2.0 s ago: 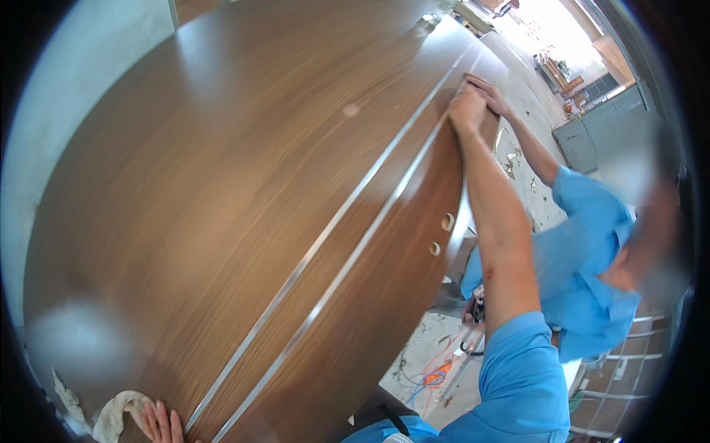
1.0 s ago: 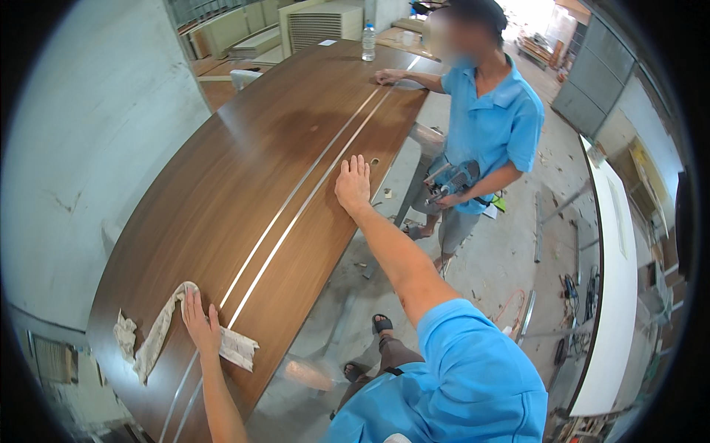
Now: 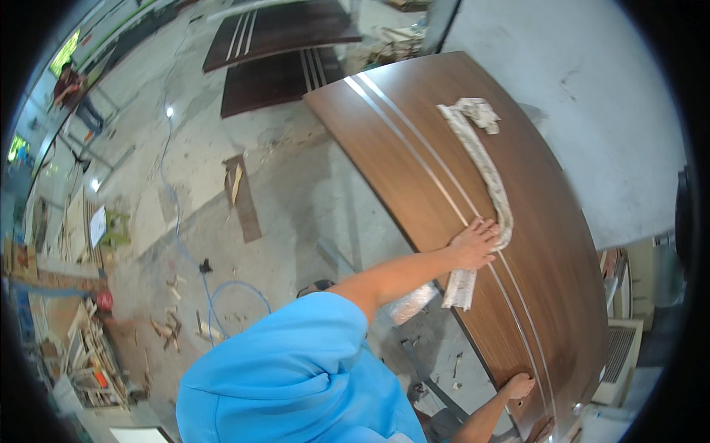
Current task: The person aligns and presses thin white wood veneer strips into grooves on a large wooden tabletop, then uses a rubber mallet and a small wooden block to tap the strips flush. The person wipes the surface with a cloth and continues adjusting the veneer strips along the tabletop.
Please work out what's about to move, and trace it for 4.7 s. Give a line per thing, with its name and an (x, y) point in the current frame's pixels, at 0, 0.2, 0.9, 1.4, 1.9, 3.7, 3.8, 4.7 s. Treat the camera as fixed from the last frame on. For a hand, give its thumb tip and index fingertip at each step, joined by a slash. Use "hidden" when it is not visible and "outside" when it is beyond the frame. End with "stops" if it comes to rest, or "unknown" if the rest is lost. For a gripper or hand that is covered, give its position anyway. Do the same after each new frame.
left hand: (492, 258)/(496, 235) (497, 260)/(498, 237) (482, 229)/(487, 211) (499, 360)/(527, 350) (319, 376)/(320, 367) (116, 164)/(119, 168) (117, 164)/(120, 168) (141, 70)/(143, 72)
right hand: (528, 376)/(534, 377) (519, 377)/(526, 378) (255, 379)/(253, 378) (253, 339)/(255, 333) (180, 305)/(186, 305) (183, 160)/(186, 165) (181, 155)/(185, 159) (180, 85)/(179, 88)

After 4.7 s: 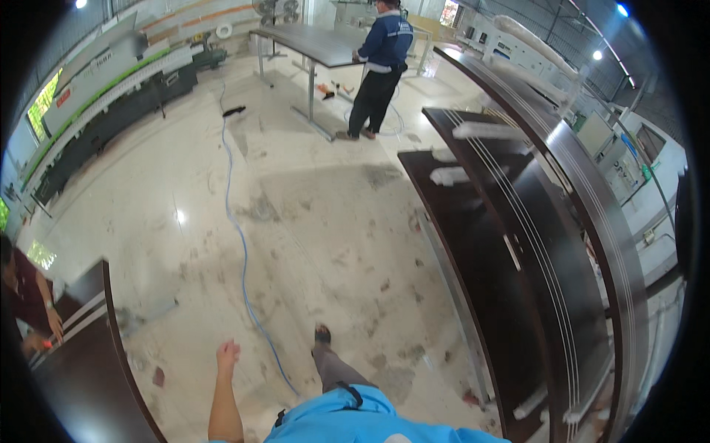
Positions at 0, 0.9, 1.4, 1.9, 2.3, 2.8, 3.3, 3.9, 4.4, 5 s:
black rubber mallet: hidden hidden hidden hidden (336, 84) (336, 84) (336, 84) (336, 84) (333, 91) (360, 75)
left hand: (233, 342)/(236, 340) (254, 172)/(255, 176) (338, 96)/(339, 101) (404, 71)/(407, 74) (427, 68)/(427, 69) (411, 84)/(409, 87) (396, 89)/(394, 92) (362, 81)/(358, 84) (337, 95)/(332, 95) (347, 79)/(342, 82)
right hand: (403, 414)/(403, 418) (376, 264)/(373, 265) (383, 131)/(381, 136) (418, 137)/(417, 140) (441, 130)/(440, 130) (440, 92)/(439, 95) (423, 80)/(423, 82) (386, 52)/(385, 54) (367, 60)/(364, 61) (362, 75)/(361, 75)

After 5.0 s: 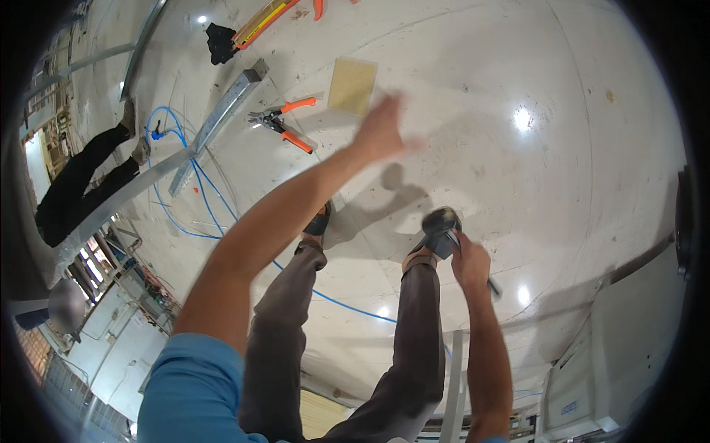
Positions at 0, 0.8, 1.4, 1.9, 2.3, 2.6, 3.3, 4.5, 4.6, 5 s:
black rubber mallet: (454, 238) (507, 314) (341, 374) (148, 266) (97, 240) (84, 198) (77, 140) (53, 97) (54, 99) (54, 121)
small flat tan wooden block: (352, 85) (237, 324) (212, 353) (232, 395) (164, 319) (79, 249) (50, 147) (66, 163) (66, 161) (61, 175)
left hand: (412, 144)/(391, 103) (259, 336)/(232, 315) (220, 357)/(223, 351) (237, 395)/(247, 397) (166, 320)/(177, 321) (84, 251)/(82, 248) (50, 148)/(58, 143) (66, 159)/(72, 161) (65, 158)/(72, 157) (61, 173)/(66, 175)
right hand: (453, 245)/(457, 240) (481, 338)/(485, 329) (343, 398)/(351, 407) (149, 272)/(153, 265) (102, 242)/(103, 241) (89, 202)/(91, 202) (76, 146)/(77, 149) (52, 100)/(53, 99) (53, 101)/(54, 101) (61, 122)/(61, 122)

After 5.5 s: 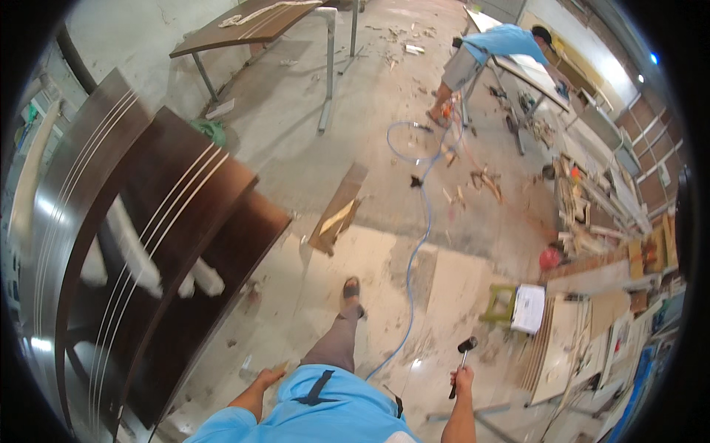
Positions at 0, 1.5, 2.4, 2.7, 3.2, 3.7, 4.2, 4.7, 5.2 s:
black rubber mallet: (463, 359) hidden (378, 102) (405, 91) (397, 23) outside outside outside outside
small flat tan wooden block: (281, 367) (302, 24) (323, 19) (341, 8) outside outside outside stops
left hand: (287, 372)/(275, 374) (309, 32)/(294, 25) (328, 25)/(317, 21) (345, 16)/(330, 9) (342, 5)/outside outside outside stops
right hand: (458, 367)/(456, 369) (399, 107)/(401, 108) (395, 96)/(398, 98) (398, 90)/(399, 94) (399, 25)/(397, 26) outside outside stops

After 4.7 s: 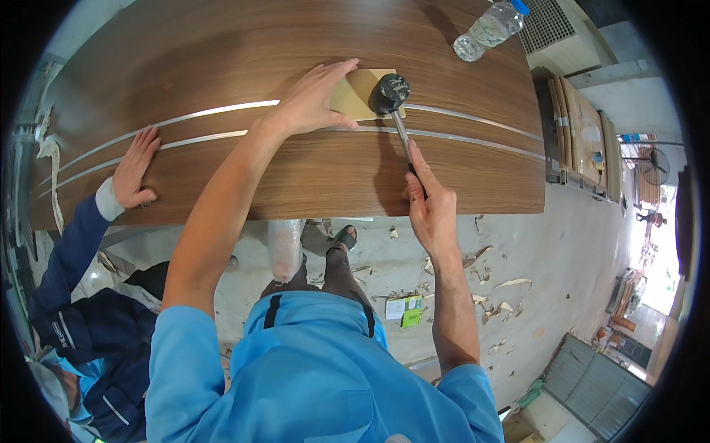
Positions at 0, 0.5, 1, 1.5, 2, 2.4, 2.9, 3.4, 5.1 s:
black rubber mallet: (398, 122) (402, 106) (454, 93) (480, 129) (494, 165) (506, 167) (482, 82) (398, 82) (374, 72)
small flat tan wooden block: (366, 94) (367, 93) (367, 70) (311, 22) (309, 29) (309, 29) (314, 31) (361, 83) (336, 93)
left hand: (352, 127)/(356, 60) (352, 123)/(353, 56) (351, 97)/(354, 27) (307, 46)/outside (389, 106)/(365, 74) (381, 100)/(360, 66) (313, 56)/(290, 17) (367, 118)/(324, 66) (354, 124)/(294, 88)
right hand: (413, 177)/(415, 139) (415, 175)/(416, 135) (447, 167)/(463, 129) (473, 188)/(486, 158) (483, 214)/(497, 187) (489, 219)/(504, 192) (502, 137)/(495, 107) (446, 123)/(425, 92) (418, 120)/(396, 90)

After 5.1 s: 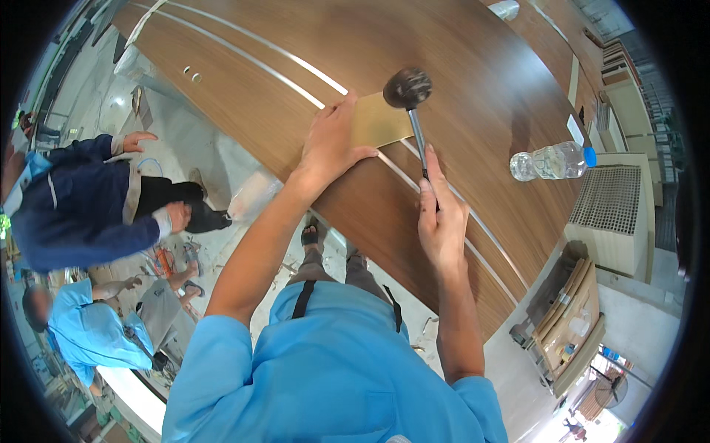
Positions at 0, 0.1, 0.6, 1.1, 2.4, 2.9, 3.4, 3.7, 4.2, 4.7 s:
black rubber mallet: (416, 124) (410, 130) (451, 187) (476, 232) (515, 247) (496, 221) (501, 208) (503, 206) (486, 190) (481, 182)
small flat tan wooden block: (379, 120) (384, 118) (428, 165) (461, 208) (479, 273) (481, 258) (476, 248) (475, 247) (469, 240) (465, 236)
left hand: (374, 153)/(353, 93) (378, 155)/(358, 93) (408, 195)/(408, 130) (431, 232)/(456, 173) (425, 243)/(433, 190) (306, 95)/(281, 71) (276, 46)/(250, 34) (271, 49)/(245, 40) (287, 74)/(261, 58) (335, 73)/(308, 49)
right hand: (420, 186)/(421, 150) (426, 188)/(430, 153) (455, 241)/(467, 211) (467, 282)/(481, 259) (483, 277)/(497, 264) (478, 257)/(488, 239) (476, 244)/(490, 229) (476, 243)/(491, 230) (463, 230)/(476, 214) (456, 226)/(469, 209)

